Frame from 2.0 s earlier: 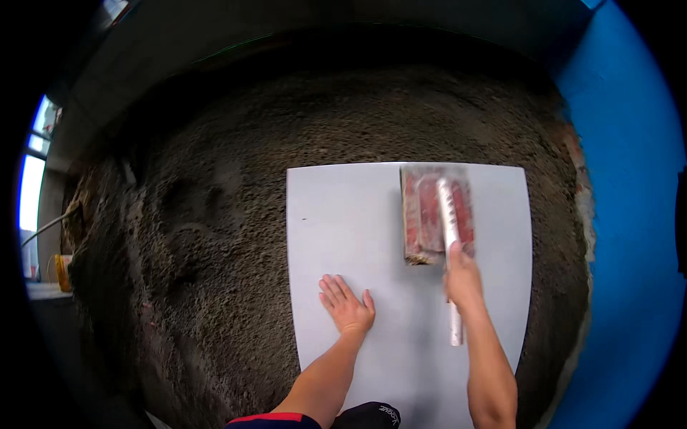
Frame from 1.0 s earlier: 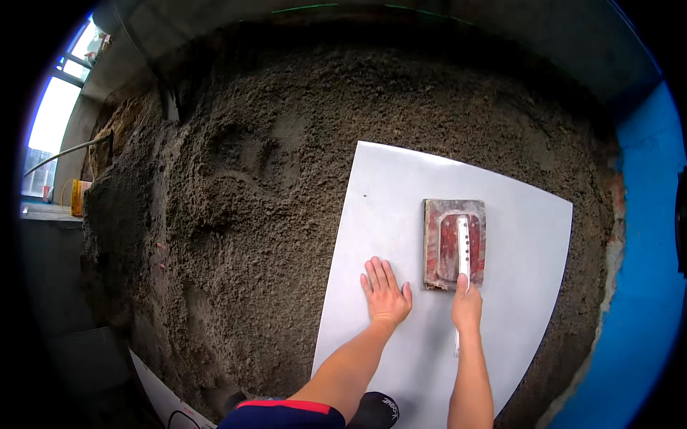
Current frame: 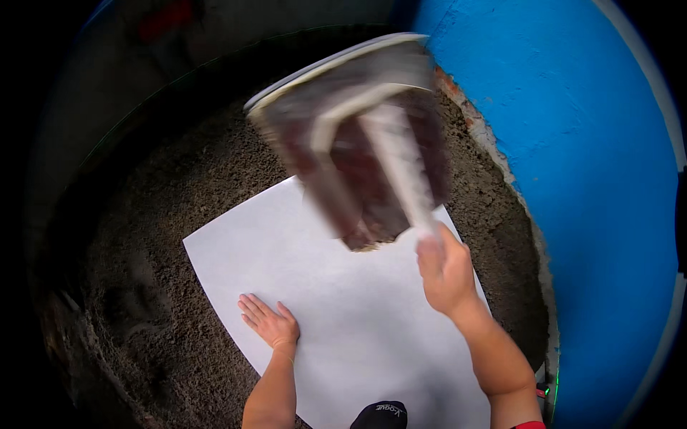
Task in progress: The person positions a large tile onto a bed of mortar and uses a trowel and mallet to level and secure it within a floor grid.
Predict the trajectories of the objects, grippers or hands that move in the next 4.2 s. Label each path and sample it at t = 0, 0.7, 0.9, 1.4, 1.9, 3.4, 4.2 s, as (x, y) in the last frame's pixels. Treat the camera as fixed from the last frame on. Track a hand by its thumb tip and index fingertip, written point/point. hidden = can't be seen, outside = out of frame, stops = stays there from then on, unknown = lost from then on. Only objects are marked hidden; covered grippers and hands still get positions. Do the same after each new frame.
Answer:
red tile-beating paddle with white handle: (360, 145) (370, 236) (335, 214) (282, 248) (373, 245) (416, 424) outside
right hand: (415, 237)/(411, 244) (398, 263)/(403, 270) (370, 230)/(376, 258) (321, 262)/(334, 281) (407, 274)/(409, 290) outside outside

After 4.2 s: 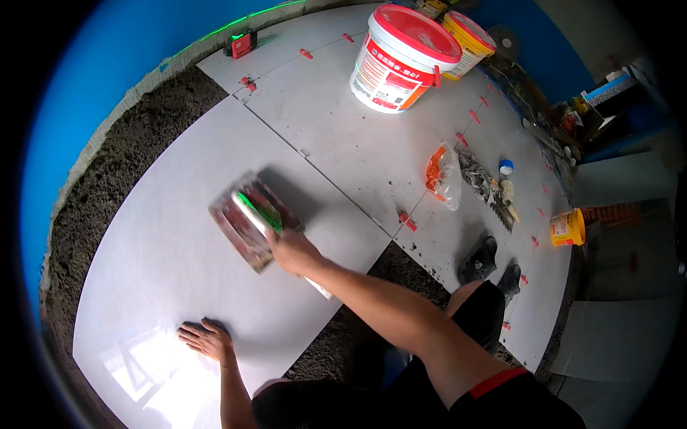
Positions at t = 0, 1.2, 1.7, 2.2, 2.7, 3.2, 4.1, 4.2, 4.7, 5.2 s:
red tile-beating paddle with white handle: (255, 221) (238, 209) (171, 140) (156, 93) (228, 222) (166, 226) hidden hidden (126, 391) hidden
left hand: (202, 320)/(181, 326) (211, 309)/(185, 308) (217, 304)/(188, 296) (219, 304)/(191, 295) (217, 309)/(191, 300) (183, 426)/outside unknown
right hand: (271, 239)/(285, 249) (250, 213)/(271, 228) (208, 171)/(223, 170) (191, 126)/(209, 138) (248, 228)/(270, 238) (185, 205)/(214, 222) unknown

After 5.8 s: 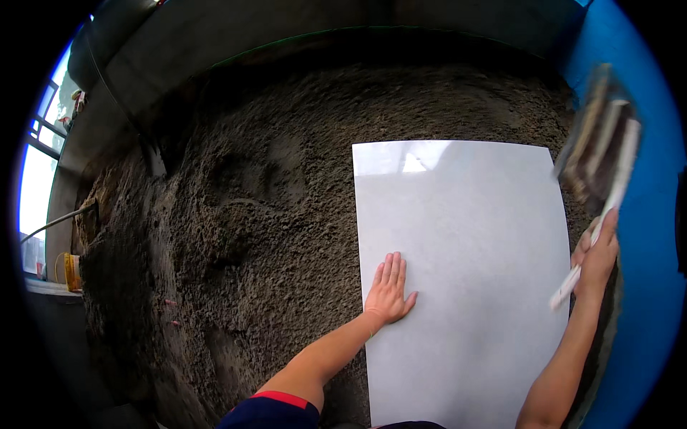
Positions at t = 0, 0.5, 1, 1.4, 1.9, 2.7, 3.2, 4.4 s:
red tile-beating paddle with white handle: (601, 139) (484, 236) (464, 269) (574, 231) (477, 368) outside outside outside
right hand: (607, 215)/(586, 240) (513, 260)/(501, 286) (479, 300)/(475, 312) (566, 324)/(544, 339) (470, 393)/(450, 392) outside outside outside

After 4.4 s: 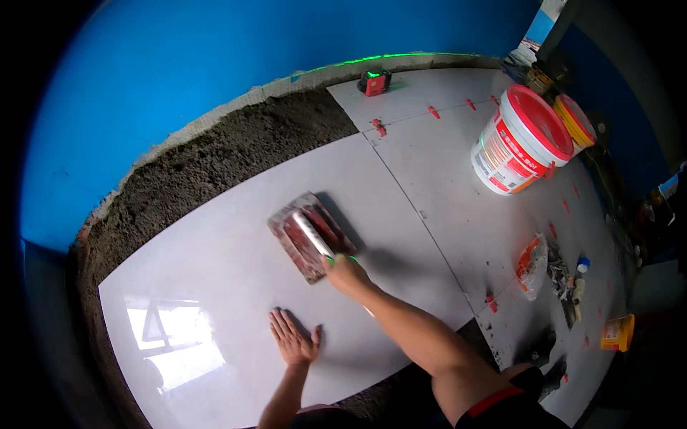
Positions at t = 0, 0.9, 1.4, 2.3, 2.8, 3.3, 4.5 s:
red tile-beating paddle with white handle: (311, 237) (297, 193) (261, 241) (161, 243) (316, 226) (348, 222) (359, 277)
left hand: (313, 330)/(277, 314) (315, 330)/(278, 316) (321, 325)/(285, 311) (328, 342)/(301, 322) (333, 344)/(306, 324) (332, 342)/(304, 322) (294, 308)/(280, 288)
right hand: (312, 253)/(324, 261) (303, 196)/(324, 217) (269, 250)/(290, 258) (184, 264)/(216, 274) (333, 228)/(348, 252) (359, 231)/(370, 249) (366, 335)/(371, 357)

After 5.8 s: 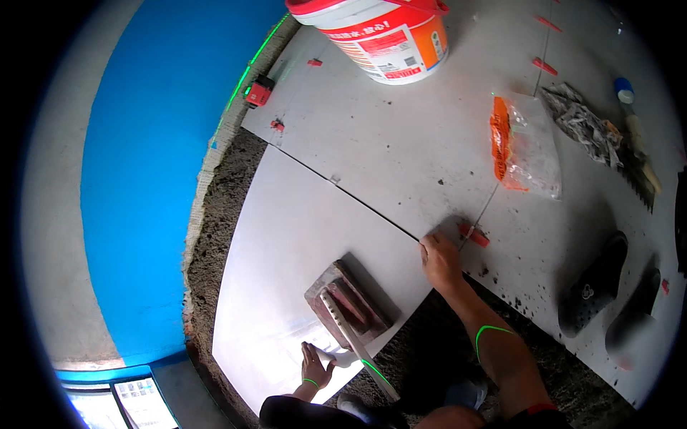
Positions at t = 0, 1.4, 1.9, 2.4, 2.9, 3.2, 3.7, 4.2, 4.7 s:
white rubber mallet: (639, 145) (639, 145) (639, 145) (639, 145) (627, 135) (632, 133) (641, 129) (650, 125) (617, 104)
dirty gray rag: (583, 125) (583, 125) (583, 125) (583, 125) (583, 125) (583, 125) (606, 141) (600, 177) (604, 186)
left hand: (336, 362)/(308, 345) (349, 360)/(316, 330) (348, 360)/(314, 330) (329, 362)/(306, 324) (321, 407)/(318, 394) (369, 424)/(362, 410) outside/(377, 426) (368, 419)/(362, 408) (375, 427)/(368, 417)
right hand: (423, 244)/(428, 246) (340, 181)/(344, 181) (339, 179)/(342, 179) (395, 208)/(400, 185) (633, 151)/(638, 144) (626, 126)/(625, 117) (625, 131)/(626, 128) (630, 141)/(634, 140) (614, 129)/(618, 122)

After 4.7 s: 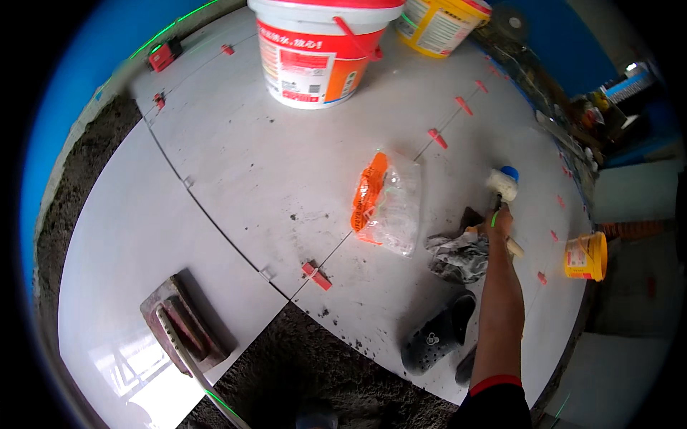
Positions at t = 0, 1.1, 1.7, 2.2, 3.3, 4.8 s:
white rubber mallet: (501, 193) hidden hidden (124, 348) hidden hidden
dirty gray rag: (459, 255) (367, 312) hidden hidden hidden (110, 405)
white height gauge with blue base: (508, 175) (379, 212) (321, 158) (116, 351) outside outside
right hand: (488, 211)/(496, 207) (358, 280)/(365, 282) (354, 222)/(360, 221) (202, 374)/(203, 358) outside unknown

